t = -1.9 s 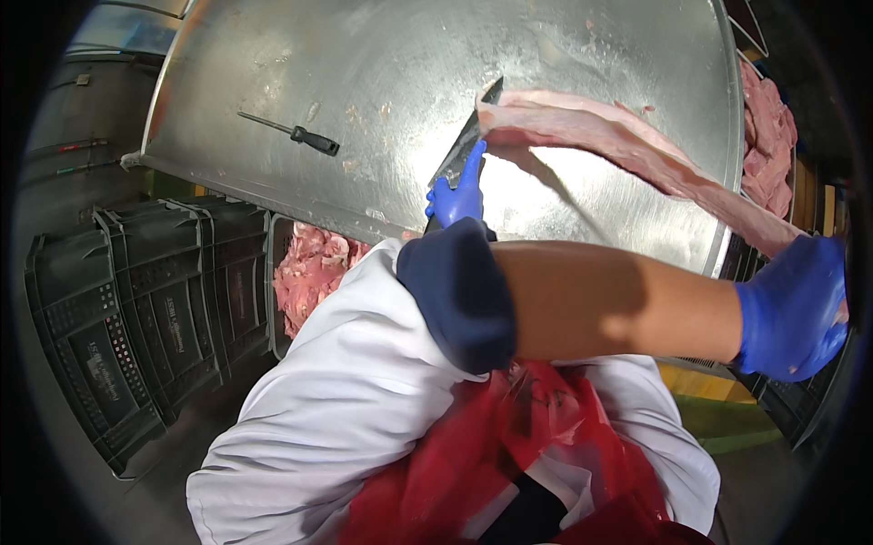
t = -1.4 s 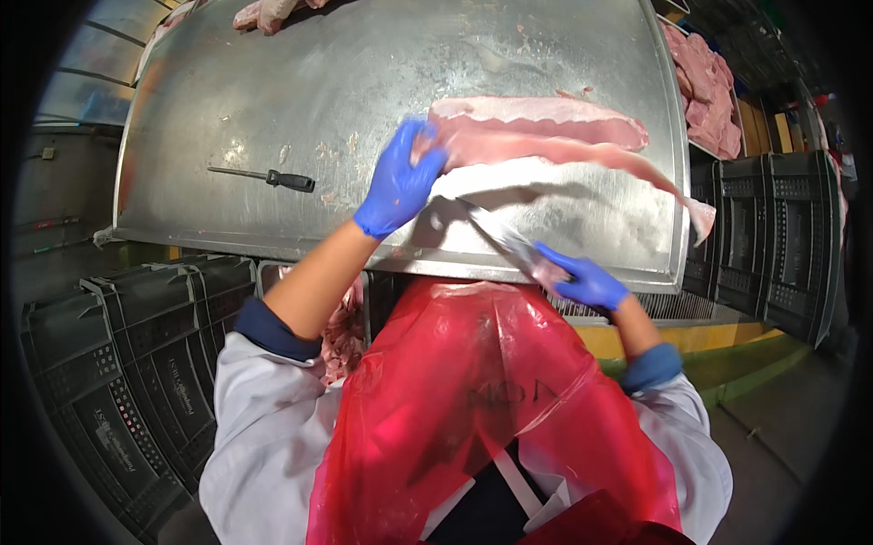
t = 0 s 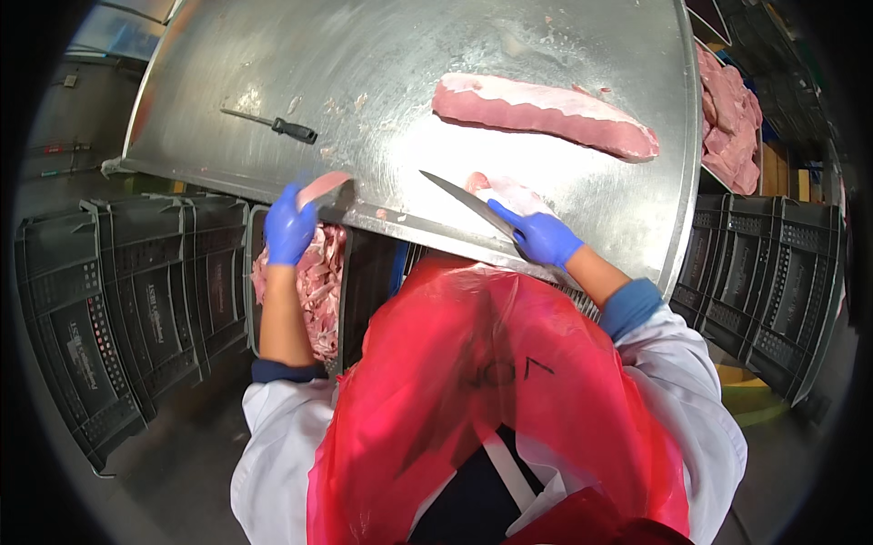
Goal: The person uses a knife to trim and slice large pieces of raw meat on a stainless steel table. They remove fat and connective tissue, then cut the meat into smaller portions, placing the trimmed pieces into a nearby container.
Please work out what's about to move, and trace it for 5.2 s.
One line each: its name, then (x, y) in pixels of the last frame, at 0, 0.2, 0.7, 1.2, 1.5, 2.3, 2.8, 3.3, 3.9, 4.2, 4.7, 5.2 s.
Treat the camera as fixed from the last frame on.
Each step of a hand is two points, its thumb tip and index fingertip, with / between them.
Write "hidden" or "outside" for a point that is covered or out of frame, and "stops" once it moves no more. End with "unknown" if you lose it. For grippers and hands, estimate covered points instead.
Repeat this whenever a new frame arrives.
large knife with black handle: (480, 208) (541, 213) (551, 189) (751, 232) (683, 215) (623, 148) (662, 205) (635, 134) (615, 161) (618, 174) (660, 203) (605, 153)
long pink pork loin: (546, 113) (546, 113) (546, 113) (548, 112) (531, 134) (527, 156) (538, 160) (531, 155) (517, 156) (516, 155) (513, 166) (502, 163)
long strip of fat and meat: (507, 193) (491, 192) (522, 215) (718, 252) hidden hidden hidden hidden hidden hidden hidden hidden
small meat trimming: (322, 185) (286, 236) hidden hidden hidden hidden hidden hidden hidden hidden hidden hidden
left hand: (309, 204)/(301, 193) (283, 257)/(266, 241) (311, 158)/(300, 146) (508, 132)/(508, 89) (487, 169)/(487, 130) (502, 182)/(497, 146) (587, 122)/(571, 104) (586, 112)/(574, 111) (591, 106)/(583, 111) (593, 101)/(584, 108) (595, 115)/(577, 110) (589, 111)/(581, 114)
right hand: (523, 227)/(499, 199) (552, 245)/(544, 206) (554, 238)/(566, 193) (730, 251)/(756, 234) (670, 227)/(695, 206) (623, 152)/(633, 122) (655, 229)/(672, 192) (631, 149)/(651, 129) (619, 164)/(619, 133) (621, 182)/(618, 146) (665, 227)/(670, 190) (609, 171)/(609, 135)

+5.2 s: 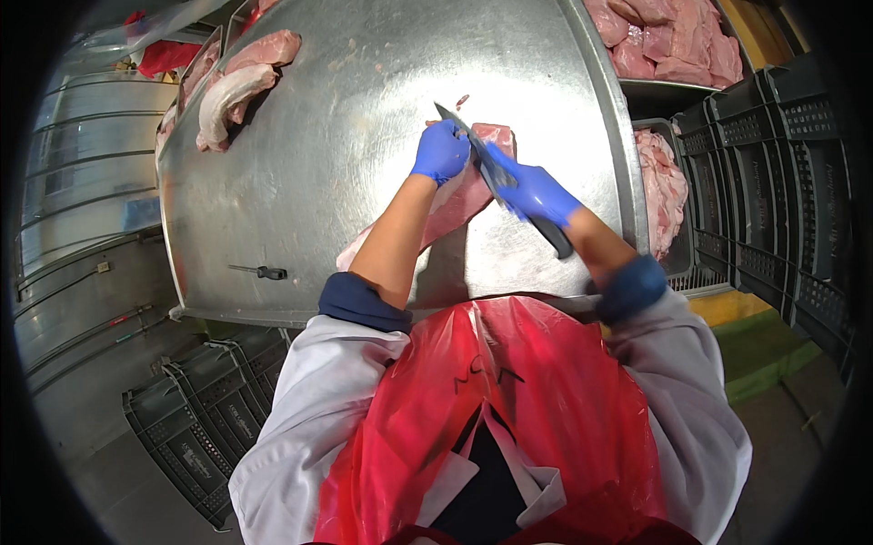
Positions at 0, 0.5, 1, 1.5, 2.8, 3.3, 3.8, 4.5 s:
large knife with black handle: (495, 172) (506, 198) (473, 195) (454, 226) (400, 262) (377, 299) (333, 258) (470, 183)
long pink pork loin: (445, 208) (437, 209) (434, 198) (433, 201) (420, 205) (409, 205) (396, 206) (396, 206)
thin strip of silverskin: hidden (466, 133) (450, 148) (433, 165) (344, 256) (308, 270) (276, 283) (661, 168)
left hand: (462, 134)/(459, 140) (474, 118)/(472, 125) (472, 106)/(472, 113) (456, 98)/(451, 104) (315, 121)/(305, 123) unknown
right hand: (507, 190)/(493, 147) (500, 199)/(488, 159) (470, 205)/(464, 164) (450, 225)/(448, 180) (393, 262)/(392, 217) (380, 299)/(370, 262) (338, 280)/(330, 263) (464, 205)/(473, 155)

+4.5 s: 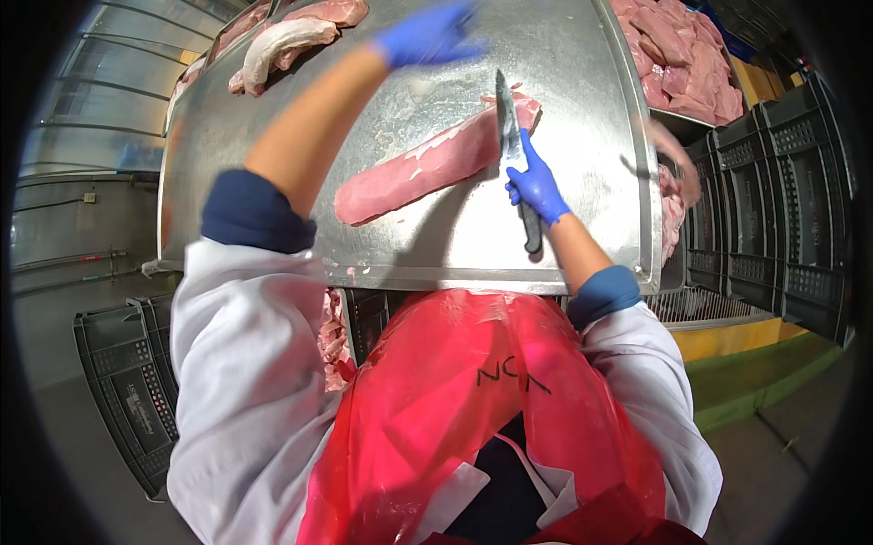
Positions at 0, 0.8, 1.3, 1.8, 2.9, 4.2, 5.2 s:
large knife with black handle: (513, 154) (505, 168) (514, 238) (482, 149) (459, 217) (471, 252) (664, 257)
long pink pork loin: (436, 161) (443, 182) (447, 193) (447, 195) (425, 189) (461, 159) (461, 159)
cut pork loin portion: hidden hidden hidden hidden hidden (365, 177) (472, 125)
left hand: (429, 80)/(415, 33) (432, 217)/(408, 188) (431, 221)/(406, 197) (445, 143)/(440, 149) (416, 122)/(417, 126) (362, 183)/(354, 170) (558, 104)/(526, 65)
right hand: (506, 171)/(519, 132) (506, 180)/(507, 150) (528, 250)/(519, 203) (479, 157)/(485, 122) (460, 219)/(444, 183) (494, 281)/(479, 238) (659, 299)/(676, 263)

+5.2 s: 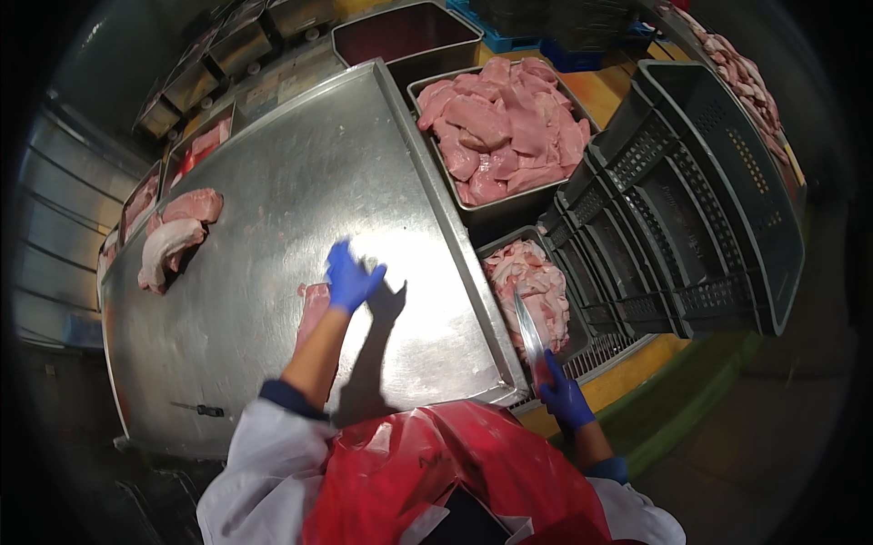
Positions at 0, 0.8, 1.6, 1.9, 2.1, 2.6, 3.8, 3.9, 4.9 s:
large knife with black handle: (535, 352) (539, 329) (513, 341) (417, 310) (371, 322) (315, 376) (279, 342) (307, 348) (367, 306)
honing steel with black handle: (196, 407) (196, 407) (196, 407) (196, 407) (203, 414) (270, 354) (278, 374) (272, 374) (177, 383)
cut pork loin portion: (314, 316) (483, 155) hidden hidden hidden hidden hidden hidden hidden
left hand: (380, 265)/(343, 237) (500, 133)/(478, 116) (284, 364)/(267, 357) (221, 407)/(208, 421) (220, 405)/(215, 413) (292, 388)/(294, 390) (287, 437)/(282, 429) (285, 441)/(280, 432) (206, 392)/(198, 392)
right hand: (543, 390)/(549, 352) (547, 369)/(553, 332) (517, 355)/(513, 315) (432, 341)/(429, 318) (382, 346)/(378, 321) (334, 403)/(319, 362) (320, 371)/(310, 355) (351, 377)/(340, 362) (372, 320)/(373, 328)

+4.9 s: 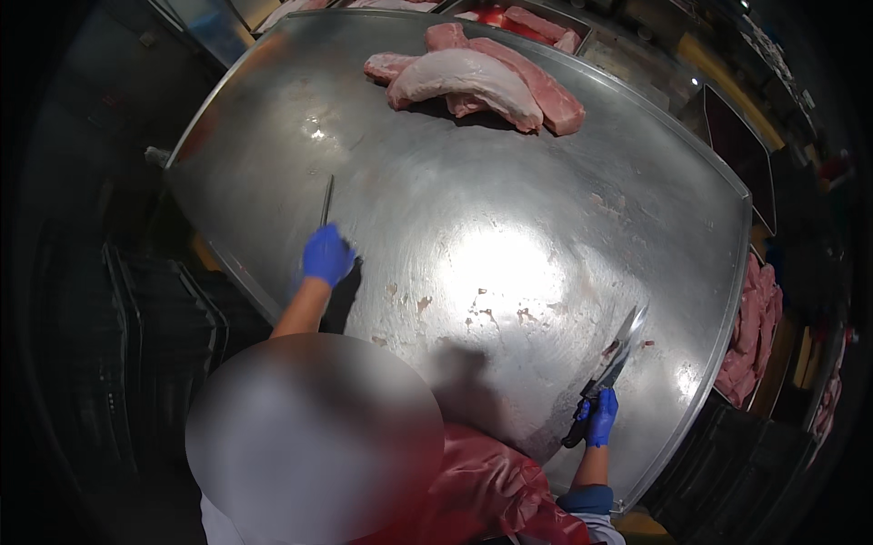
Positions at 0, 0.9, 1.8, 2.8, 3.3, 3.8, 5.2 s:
large knife with black handle: (610, 372) (615, 381) (625, 361) (605, 341) (546, 397) (578, 500) (587, 394)
pork loin with white fat cap: (467, 76) (479, 227) (555, 307) (558, 313) (558, 313) (561, 303) (560, 407)
left hand: (348, 260)/(334, 248) (494, 250)/(519, 225) (600, 288)/(591, 239) (616, 294)/(633, 271) (624, 282)/(635, 256) (582, 321)/(579, 278) (655, 354)/(646, 343)
right hand: (604, 387)/(596, 390) (610, 393)/(600, 394) (618, 366)/(622, 357) (614, 331)/(636, 303) (543, 407)/(578, 380) (557, 516)/(592, 496) (592, 412)/(594, 371)

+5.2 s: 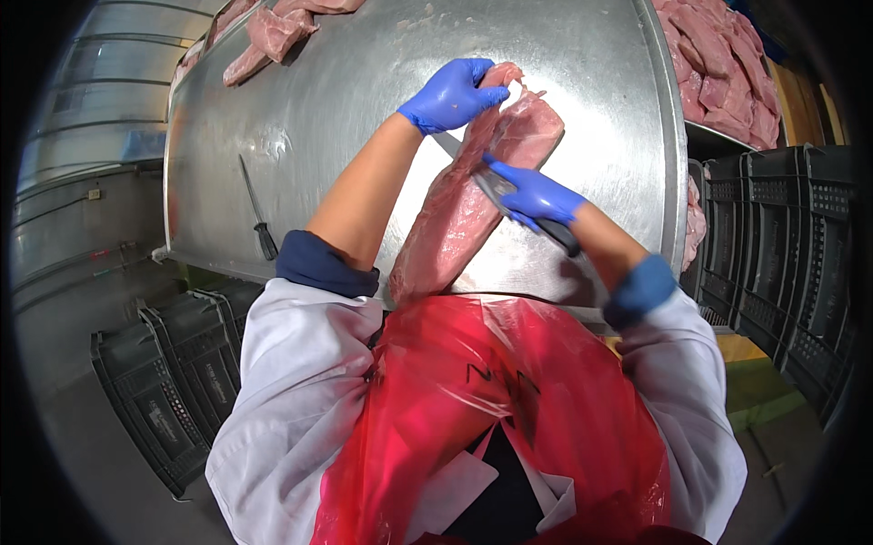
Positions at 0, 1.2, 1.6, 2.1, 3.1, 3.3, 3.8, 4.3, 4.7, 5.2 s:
large knife with black handle: (494, 185) (456, 292) (429, 315) (538, 204) (648, 287) (663, 274) (664, 280) (649, 245) (627, 228) (622, 276)
pork loin with white fat cap: (464, 211) (451, 212) (451, 212) (451, 212) (445, 184) (512, 208) (529, 193) (527, 189) (528, 196) (535, 202)
long strip of red meat: (471, 150) (283, 261) (223, 299) (280, 387) hidden hidden hidden hidden hidden hidden
left hand: (506, 93)/(498, 92) (154, 169)/(156, 142) (73, 361)/(73, 345) (226, 404)/(216, 407) (429, 238)/(418, 237) (504, 234)/(506, 185) (613, 212)/(606, 187) (611, 194)/(605, 187) (610, 192)/(606, 189) (611, 186)/(611, 183)
right hand: (511, 202)/(490, 159) (456, 283)/(422, 259) (435, 310)/(399, 289) (555, 236)/(542, 183) (635, 316)/(664, 279) (650, 297)/(679, 264) (649, 301)/(685, 274) (636, 263)/(669, 234) (624, 252)/(641, 208) (624, 295)/(633, 241)

